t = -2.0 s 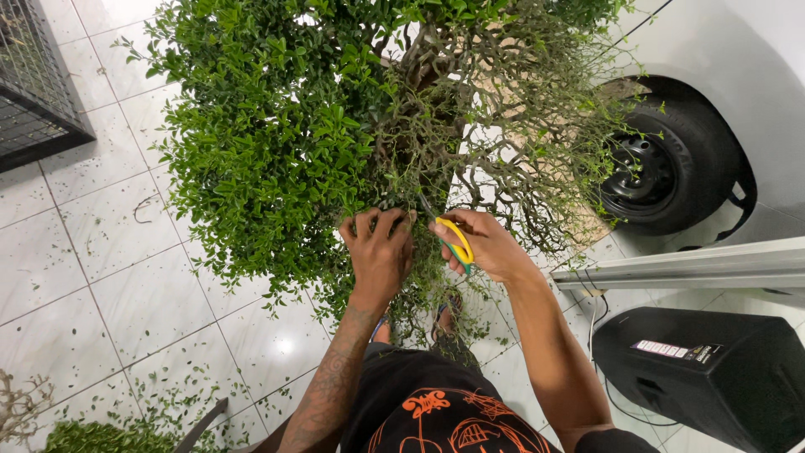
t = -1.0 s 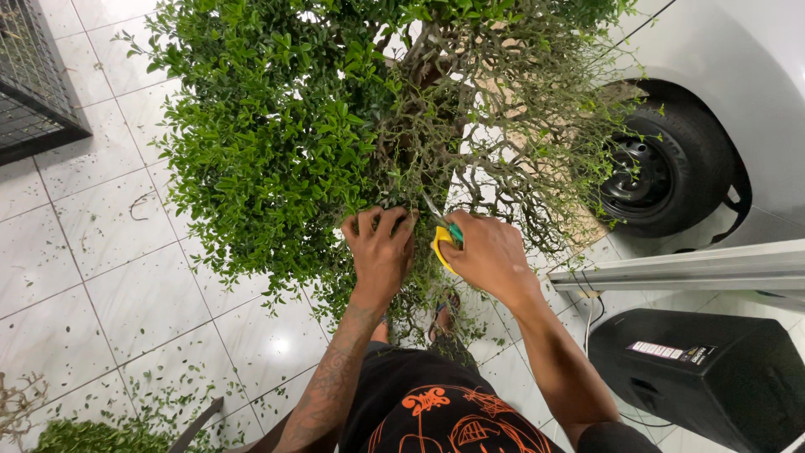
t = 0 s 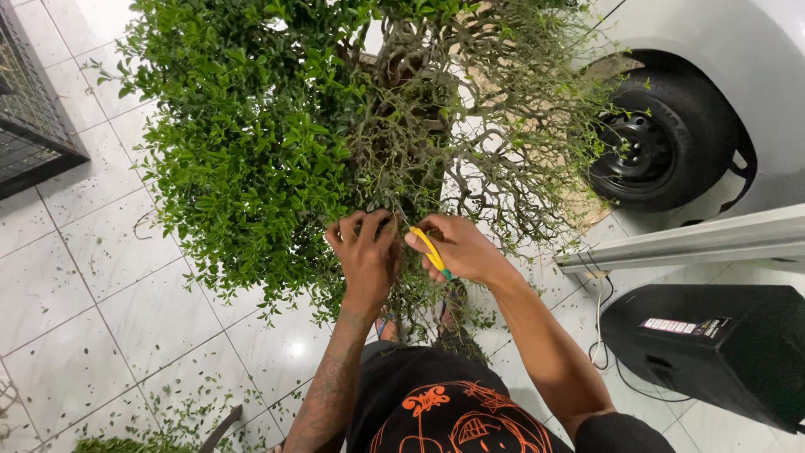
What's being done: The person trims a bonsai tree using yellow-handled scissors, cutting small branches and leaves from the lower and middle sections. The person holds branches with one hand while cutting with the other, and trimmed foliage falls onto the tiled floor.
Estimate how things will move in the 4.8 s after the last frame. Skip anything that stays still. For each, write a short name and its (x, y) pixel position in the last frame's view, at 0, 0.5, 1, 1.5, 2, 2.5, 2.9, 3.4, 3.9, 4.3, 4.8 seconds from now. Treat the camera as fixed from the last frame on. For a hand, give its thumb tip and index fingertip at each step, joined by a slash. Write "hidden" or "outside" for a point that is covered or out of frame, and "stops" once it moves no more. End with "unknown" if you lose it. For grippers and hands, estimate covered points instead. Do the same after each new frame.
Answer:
yellow and green handled scissors: (419, 238) (417, 237) (406, 236) (406, 235) (419, 237) (433, 229) (434, 240) (433, 254) (439, 246) (421, 239) (417, 222)
right hand: (411, 240)/(412, 244) (411, 245)/(413, 244) (403, 250)/(416, 234) (404, 246)/(415, 228) (412, 251)/(423, 242) (425, 217)/(420, 236) (431, 224)/(420, 249) (424, 246)/(421, 261) (443, 262)/(438, 235) (427, 257)/(424, 224) (432, 228)/(424, 209)

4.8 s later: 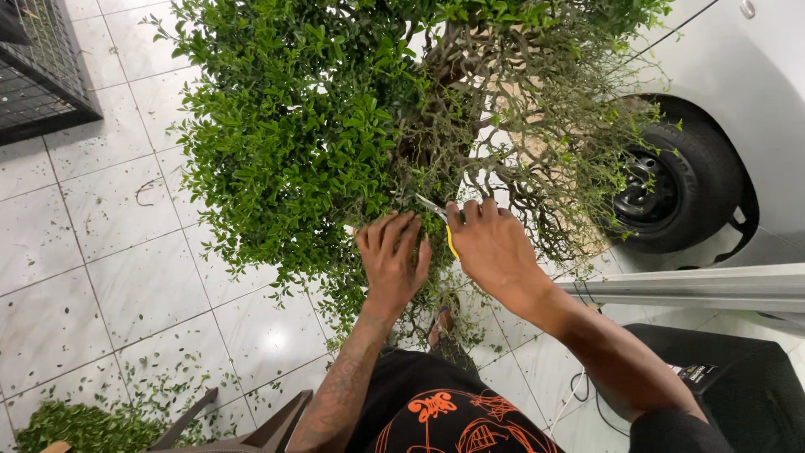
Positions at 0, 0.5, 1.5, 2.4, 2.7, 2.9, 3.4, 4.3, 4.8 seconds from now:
yellow and green handled scissors: (448, 224) (449, 224) (456, 215) (441, 217) (436, 216) (433, 211) (450, 214) (460, 235) (463, 235)
left hand: (426, 234)/(421, 220) (425, 235)/(421, 220) (423, 234)/(418, 221) (420, 233)/(418, 224) (421, 231)/(418, 225) (421, 232)/(417, 226) (419, 228)/(415, 225) (401, 204)/(410, 204) (407, 203)/(409, 201)
right hand: (463, 231)/(456, 212) (462, 239)/(466, 213) (464, 226)/(466, 206) (460, 225)/(459, 211) (458, 226)/(464, 215) (448, 221)/(459, 210) (458, 226)/(465, 195) (474, 253)/(475, 232) (476, 251)/(477, 231)

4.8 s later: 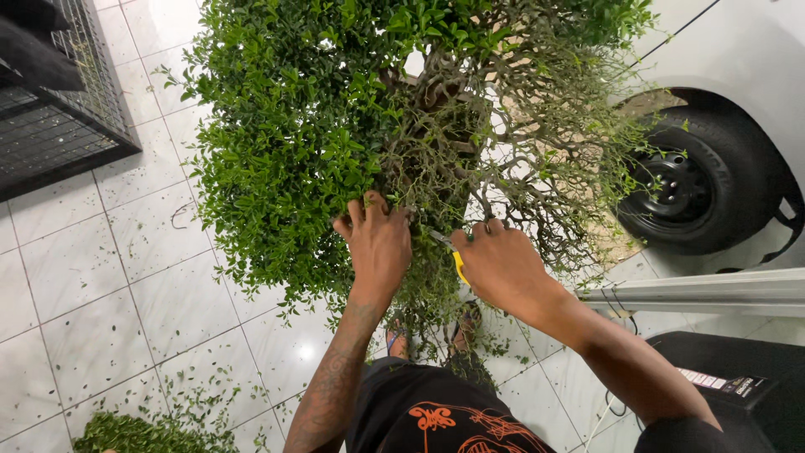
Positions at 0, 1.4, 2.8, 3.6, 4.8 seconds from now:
yellow and green handled scissors: (455, 252) (465, 290) (446, 271) (452, 296) (454, 287)
left hand: (399, 223)/(402, 220) (385, 240)/(383, 232) (398, 228)/(384, 237) (398, 230)/(385, 237) (399, 230)/(391, 232)
right hand: (469, 267)/(470, 248) (473, 306)/(456, 274) (450, 281)/(440, 252) (448, 309)/(436, 301) (458, 302)/(452, 269)

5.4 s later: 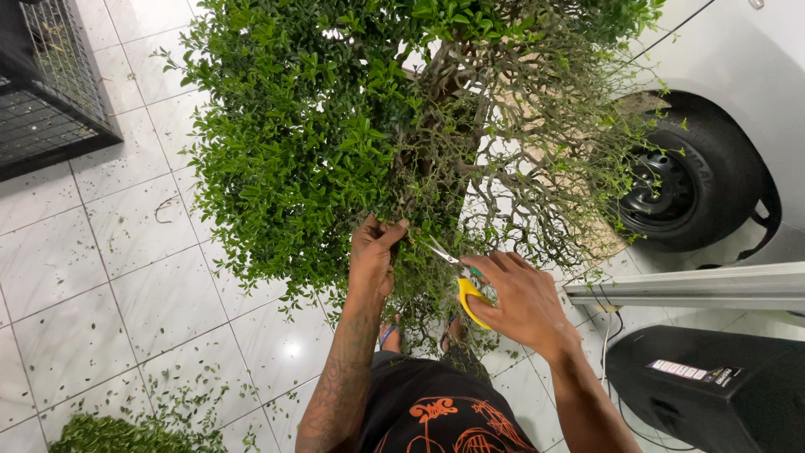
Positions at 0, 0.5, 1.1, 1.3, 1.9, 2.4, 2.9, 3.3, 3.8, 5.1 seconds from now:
yellow and green handled scissors: (464, 277) (464, 271) (453, 263) (450, 262) (451, 255) (454, 253) (453, 248) (449, 246) (448, 237) (451, 255)
left hand: (407, 224)/(396, 225) (407, 223)/(395, 228) (400, 225)/(392, 224) (401, 225)/(391, 223) (399, 225)/(391, 227) (400, 222)/(390, 233) (400, 224)/(393, 233) (398, 224)/(393, 231) (397, 226)/(389, 226) (400, 229)/(376, 220)
right hand: (470, 293)/(461, 262) (472, 283)/(458, 258) (457, 278)/(451, 250) (456, 272)/(448, 247) (458, 266)/(448, 241) (459, 266)/(456, 241) (459, 261)/(453, 237) (456, 256)/(448, 237) (462, 246)/(445, 232) (444, 265)/(440, 261)

